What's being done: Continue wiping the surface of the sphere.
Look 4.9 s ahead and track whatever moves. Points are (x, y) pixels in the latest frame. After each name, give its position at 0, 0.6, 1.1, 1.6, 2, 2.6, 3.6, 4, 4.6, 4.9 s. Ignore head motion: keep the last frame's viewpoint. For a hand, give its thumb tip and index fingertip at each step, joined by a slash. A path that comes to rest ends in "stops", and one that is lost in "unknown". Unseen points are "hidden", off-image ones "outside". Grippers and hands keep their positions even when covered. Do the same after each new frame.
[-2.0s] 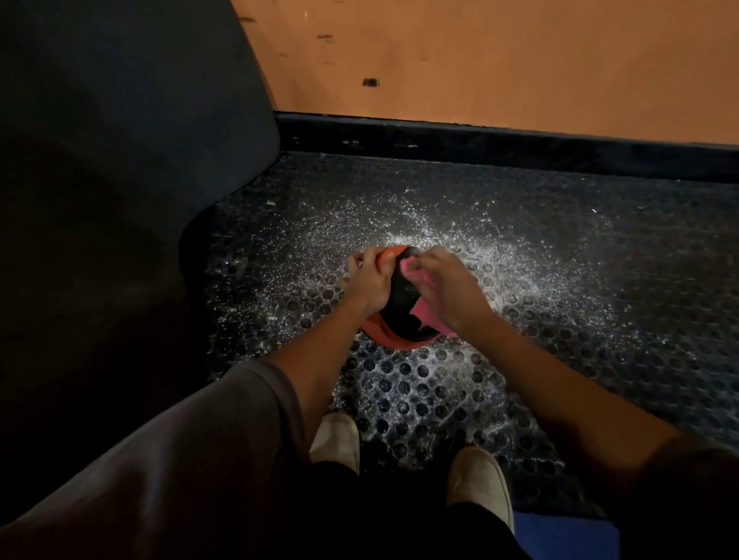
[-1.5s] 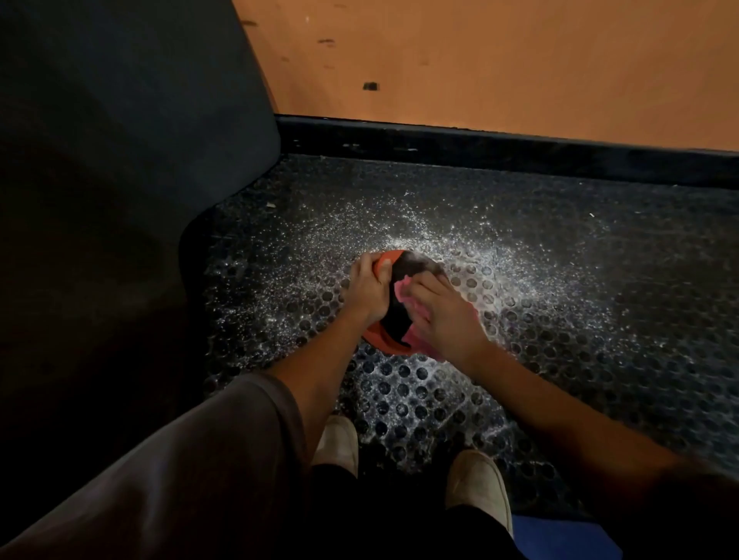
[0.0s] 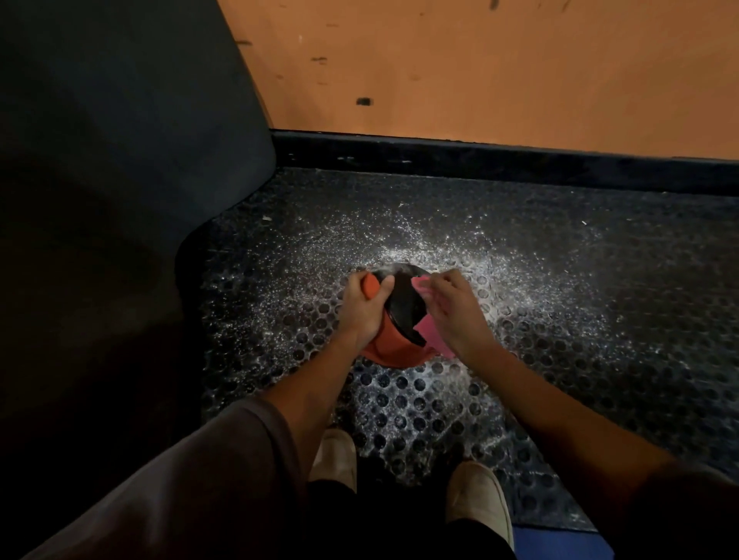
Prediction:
pink cloth: (431, 320) (428, 316) (416, 324) (414, 301) (423, 301) (432, 316) (404, 297) (410, 316) (410, 327) (412, 321)
left hand: (393, 277)/(377, 278) (390, 271)/(363, 267) (381, 269)/(359, 271) (385, 298)/(358, 288) (381, 294)/(364, 283) (378, 292)/(352, 284) (379, 283)/(356, 277) stops
right hand: (421, 290)/(415, 284) (420, 286)/(415, 282) (406, 302)/(399, 305) (389, 272)/(400, 255) (413, 293)/(420, 284) (413, 279)/(415, 281) (399, 294)/(397, 282) (400, 308)/(401, 295) (400, 314)/(393, 301) (405, 309)/(396, 291)

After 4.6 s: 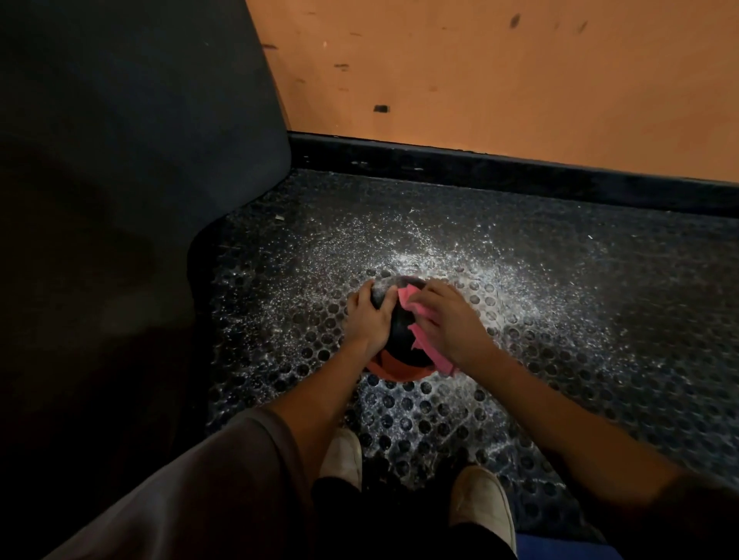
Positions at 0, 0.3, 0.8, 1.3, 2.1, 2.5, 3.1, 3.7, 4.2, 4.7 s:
orange and black medicine ball: (405, 328) (407, 327) (409, 326) (405, 328) (410, 329) (411, 326) (406, 329) (410, 332) (396, 341) (396, 334)
pink cloth: (423, 328) (425, 323) (431, 324) (425, 319) (429, 324) (431, 324) (428, 331) (459, 336) (417, 327) (423, 321)
left hand: (394, 286)/(374, 278) (396, 285)/(373, 277) (400, 283)/(378, 276) (394, 286)/(374, 278) (401, 291)/(378, 283) (405, 286)/(382, 281) (394, 292)/(372, 282) (397, 296)/(376, 286) (372, 295)/(363, 297) (370, 287)/(360, 294)
right hand: (414, 315)/(407, 302) (419, 310)/(410, 293) (425, 309)/(418, 296) (414, 291)/(412, 286) (423, 298)/(419, 294) (428, 304)/(426, 296) (420, 317)/(418, 313) (443, 287)/(449, 304) (404, 318)/(405, 307) (414, 299)/(410, 296)

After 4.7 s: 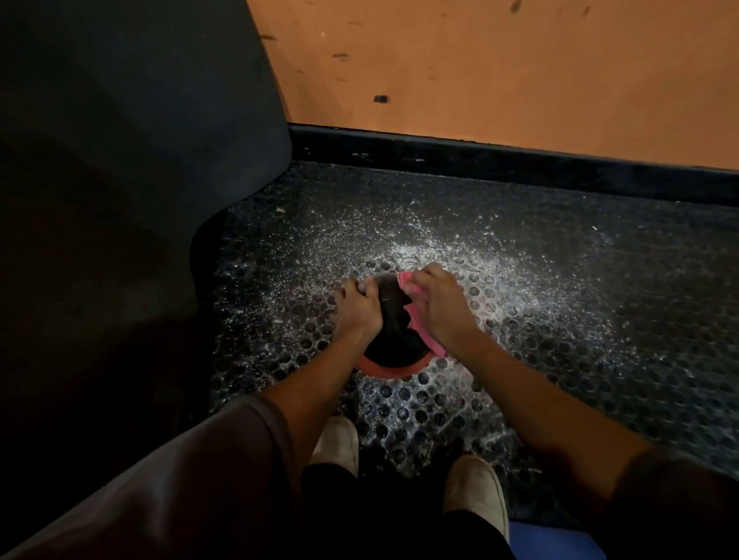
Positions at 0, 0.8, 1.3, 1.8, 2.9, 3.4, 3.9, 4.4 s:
pink cloth: (418, 313) (424, 319) (434, 319) (412, 318) (400, 307) (420, 310) (399, 312) (412, 317)
left hand: (367, 279)/(357, 285) (362, 280)/(353, 284) (390, 286)/(387, 273) (378, 283)/(385, 276) (375, 275)/(375, 274) (378, 278)/(373, 277) stops
right hand: (409, 290)/(406, 288) (417, 295)/(414, 295) (427, 286)/(424, 291) (408, 321)/(403, 300) (393, 312)/(390, 293) (413, 307)/(407, 280) (395, 326)/(388, 295) (409, 325)/(407, 293)

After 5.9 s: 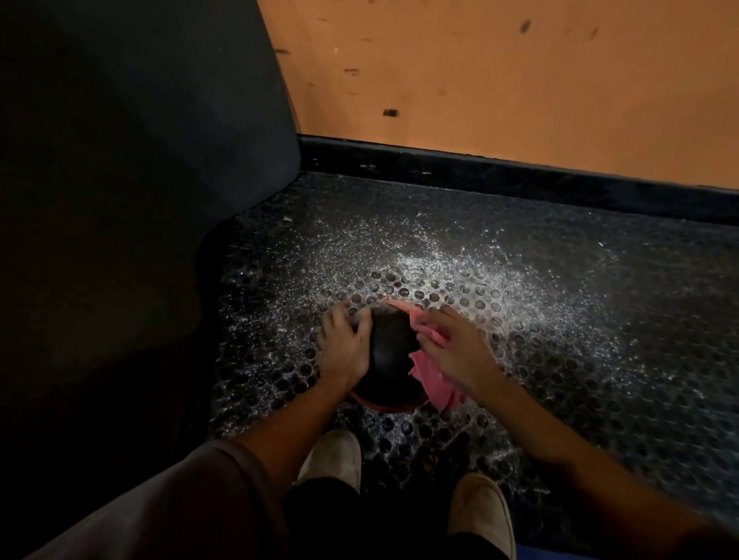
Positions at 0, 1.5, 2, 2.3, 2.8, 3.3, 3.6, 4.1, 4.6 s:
orange and black medicine ball: (389, 354) (399, 362) (401, 359) (394, 355) (394, 354) (396, 355) (399, 365) (398, 370) (407, 369)
pink cloth: (433, 361) (429, 339) (422, 323) (417, 336) (424, 333) (441, 347) (439, 356) (414, 351) (433, 345)
left hand: (367, 310)/(354, 306) (379, 310)/(383, 319) (380, 307)/(379, 310) (367, 302)/(373, 315) (364, 302)/(369, 317) (364, 302)/(369, 314) (376, 311)/(382, 323) (375, 314)/(383, 325) (389, 315)/(395, 329)
right hand: (418, 333)/(412, 327) (426, 348)/(412, 327) (407, 318)/(404, 314) (406, 326)/(398, 320) (412, 318)/(409, 320) (429, 315)/(429, 321) (424, 318)/(423, 321) (400, 343)/(392, 339) (423, 321)/(418, 323)

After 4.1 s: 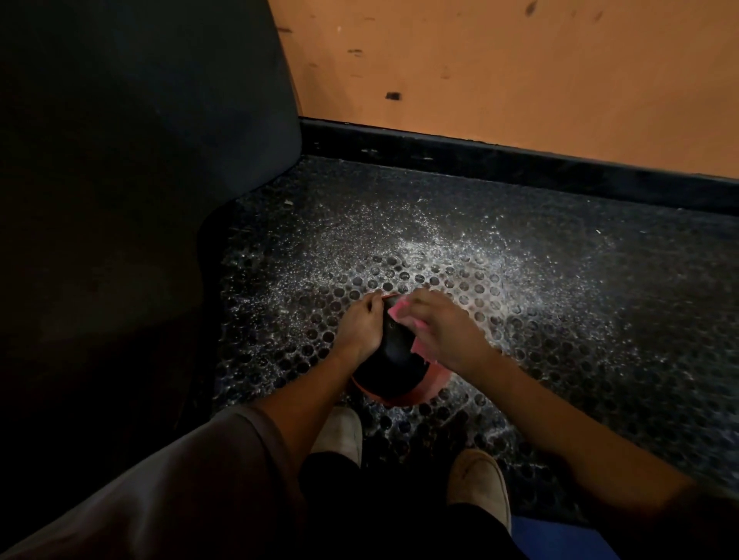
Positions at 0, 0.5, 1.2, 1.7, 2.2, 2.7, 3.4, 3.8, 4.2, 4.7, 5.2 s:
orange and black medicine ball: (400, 349) (408, 348) (406, 348) (408, 351) (407, 350) (402, 351) (406, 352) (412, 353) (413, 357) (393, 352) (393, 348)
pink cloth: (416, 328) (435, 323) (419, 321) (423, 310) (442, 323) (441, 335) (429, 315) (436, 315) (443, 318) (442, 332) (441, 329)
right hand: (403, 320)/(395, 317) (425, 300)/(420, 302) (408, 311)/(400, 313) (417, 301)/(407, 302) (426, 297)/(415, 299) (414, 295)/(413, 312) (416, 304)/(421, 292) (428, 299)/(435, 305) (428, 294)/(432, 305) (434, 306)/(435, 315) (423, 289)/(419, 307)

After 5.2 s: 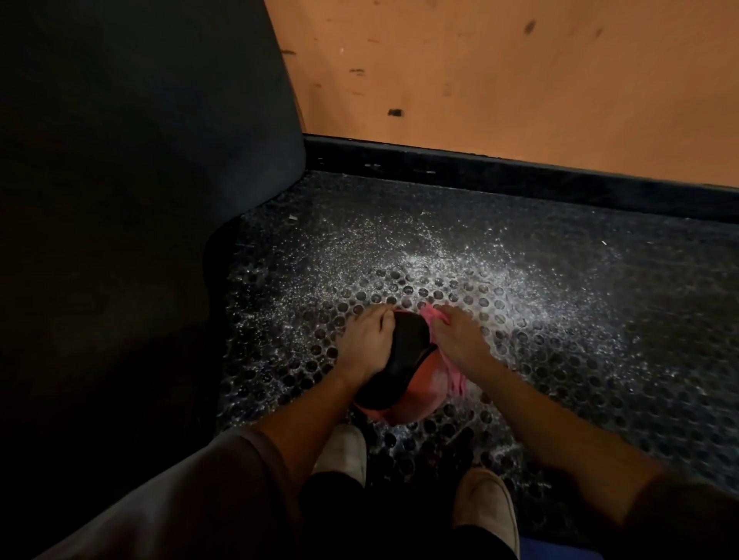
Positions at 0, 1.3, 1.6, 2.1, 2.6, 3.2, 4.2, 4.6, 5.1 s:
orange and black medicine ball: (396, 366) (387, 379) (384, 378) (387, 375) (379, 362) (376, 357) (376, 352) stops
pink cloth: (445, 346) (438, 370) (423, 356) (410, 336) (409, 341) (398, 334) (390, 322) (412, 339) (400, 324)
left hand: (388, 309)/(393, 310) (372, 317)/(380, 322) (356, 317)/(366, 319) (379, 325)/(386, 323) (382, 314)/(390, 306) (368, 303)/(376, 309) (355, 296)/(364, 304) stops
right hand: (426, 307)/(423, 324) (434, 334)/(428, 337) (423, 334)/(414, 322) (402, 322)/(401, 317) (399, 315)/(396, 313) (390, 322)/(392, 299) (383, 320)/(382, 293) (412, 314)/(412, 301) (393, 316)/(392, 296)

